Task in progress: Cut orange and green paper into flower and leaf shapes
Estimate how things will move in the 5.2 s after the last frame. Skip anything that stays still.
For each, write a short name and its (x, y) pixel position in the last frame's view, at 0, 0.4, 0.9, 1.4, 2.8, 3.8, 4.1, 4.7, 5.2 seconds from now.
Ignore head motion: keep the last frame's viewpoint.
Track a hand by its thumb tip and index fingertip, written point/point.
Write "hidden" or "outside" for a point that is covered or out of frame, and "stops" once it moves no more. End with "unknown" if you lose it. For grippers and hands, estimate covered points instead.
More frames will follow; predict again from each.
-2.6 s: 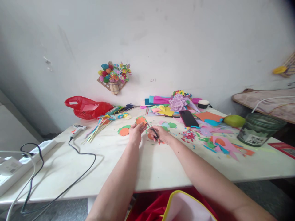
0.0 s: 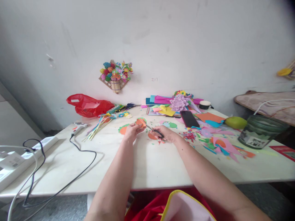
black-handled scissors: (153, 130) (154, 130) (153, 130) (153, 130) (159, 123) (156, 124) (155, 126) (156, 129) (156, 130)
orange and green paper flower cutout: (141, 123) (141, 123) (142, 122) (142, 123) (150, 124) (148, 129) (145, 126) stops
left hand: (143, 124)/(141, 124) (143, 124)/(141, 124) (143, 123)/(140, 124) (144, 123)/(139, 126) (152, 127)/(150, 128) (150, 129)/(147, 129) (146, 126)/(141, 127) (144, 124)/(139, 126) (146, 126)/(142, 127)
right hand: (150, 133)/(150, 135) (149, 134)/(151, 135) (149, 132)/(151, 133) (148, 131)/(151, 134) (151, 125)/(156, 122) (152, 131)/(152, 125) (151, 130)/(154, 130) (153, 133)/(157, 135) (152, 133)/(156, 135)

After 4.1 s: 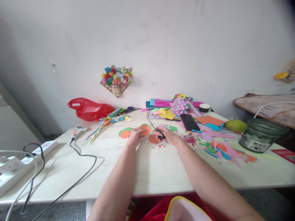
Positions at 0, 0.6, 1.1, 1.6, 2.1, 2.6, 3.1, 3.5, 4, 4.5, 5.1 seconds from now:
right hand: (151, 134)/(154, 133) (153, 137)/(158, 138) (152, 137)/(157, 139) (152, 136)/(157, 139) (152, 137)/(157, 140) (152, 138)/(157, 140) (154, 139)/(155, 139) (154, 139)/(155, 139) (156, 137)/(156, 138) (151, 137)/(154, 137) (149, 132)/(154, 134)

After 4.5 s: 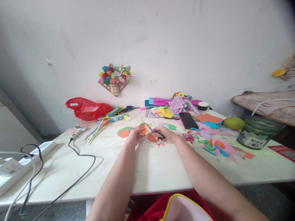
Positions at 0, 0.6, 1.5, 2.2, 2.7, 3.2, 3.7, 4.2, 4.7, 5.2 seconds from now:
black-handled scissors: (153, 132) (153, 130) (153, 131) (153, 130) (153, 132) (157, 127) (157, 127) (157, 127) (151, 131) (151, 132)
orange and green paper flower cutout: (144, 129) (146, 128) (147, 127) (145, 127) (144, 128) (145, 129) (150, 135) (145, 127) (140, 126) (142, 126)
left hand: (144, 129)/(141, 129) (146, 127)/(141, 129) (147, 126)/(143, 129) (145, 127)/(141, 129) (145, 127)/(141, 129) (146, 129)/(140, 131) (152, 135)/(148, 135) (147, 128)/(144, 129) (142, 125)/(138, 127) (144, 125)/(139, 127)
right hand: (150, 136)/(153, 136) (148, 131)/(153, 133) (146, 130)/(151, 132) (145, 133)/(150, 133) (144, 135)/(150, 134) (150, 129)/(154, 128) (153, 130)/(153, 126) (151, 130)/(153, 127) (145, 131)/(150, 134) (146, 130)/(149, 135)

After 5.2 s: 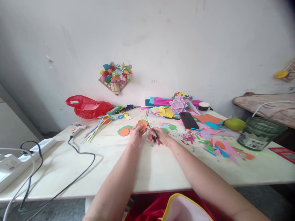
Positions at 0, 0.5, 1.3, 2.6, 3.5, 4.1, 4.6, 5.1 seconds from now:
right hand: (146, 129)/(150, 134) (146, 129)/(149, 133) (146, 131)/(149, 134) (149, 135)/(151, 135) (153, 136)/(150, 136) stops

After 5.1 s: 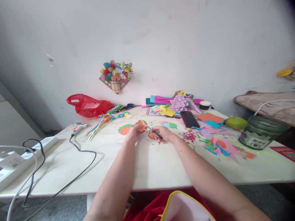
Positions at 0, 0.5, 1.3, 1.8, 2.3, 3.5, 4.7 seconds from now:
right hand: (152, 134)/(150, 134) (148, 132)/(151, 132) (145, 130)/(150, 131) (144, 131)/(149, 131) unknown

